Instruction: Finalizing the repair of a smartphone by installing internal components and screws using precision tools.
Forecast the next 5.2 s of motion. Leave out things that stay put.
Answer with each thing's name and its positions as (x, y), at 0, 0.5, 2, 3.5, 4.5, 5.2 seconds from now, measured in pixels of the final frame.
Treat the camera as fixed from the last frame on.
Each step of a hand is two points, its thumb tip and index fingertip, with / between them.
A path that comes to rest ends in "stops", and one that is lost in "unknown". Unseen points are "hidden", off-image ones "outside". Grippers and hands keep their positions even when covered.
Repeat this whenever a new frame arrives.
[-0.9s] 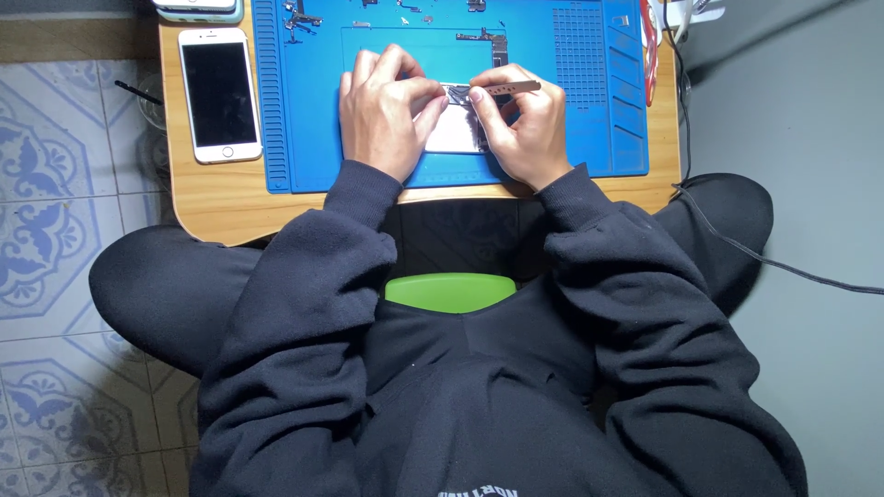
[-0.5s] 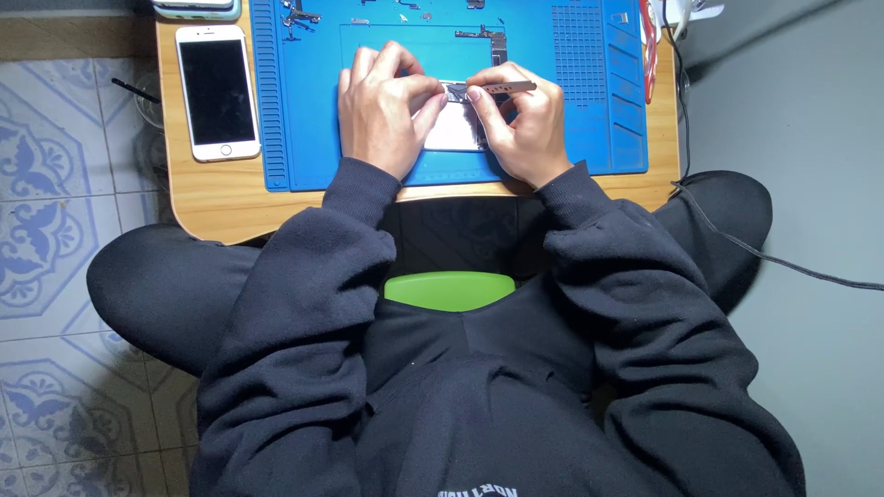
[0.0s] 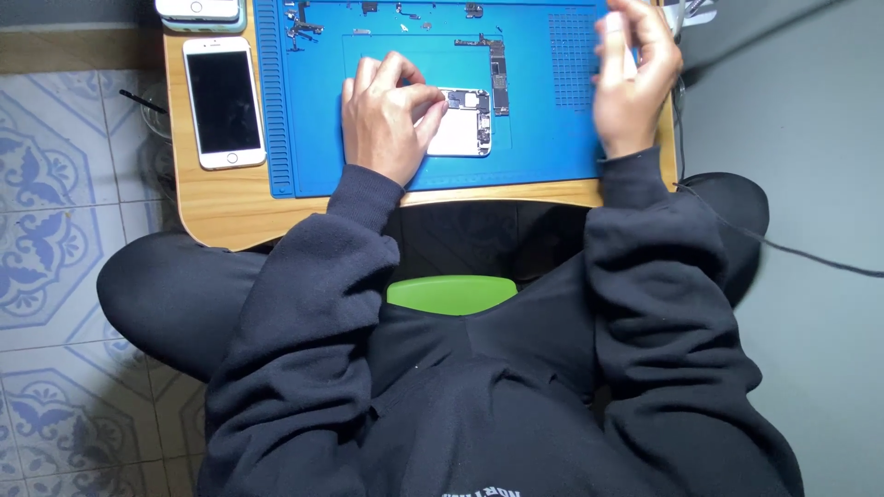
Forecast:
metal tweezers: (604, 39) (596, 21) (590, 47) stops
small blue precision screwdriver: hidden hidden hidden (469, 57) (448, 62) (451, 64)
right hand: (612, 20)/outside (608, 21)/(604, 3) outside (462, 73)/(483, 28) (439, 65)/(450, 45) (441, 64)/(450, 54)

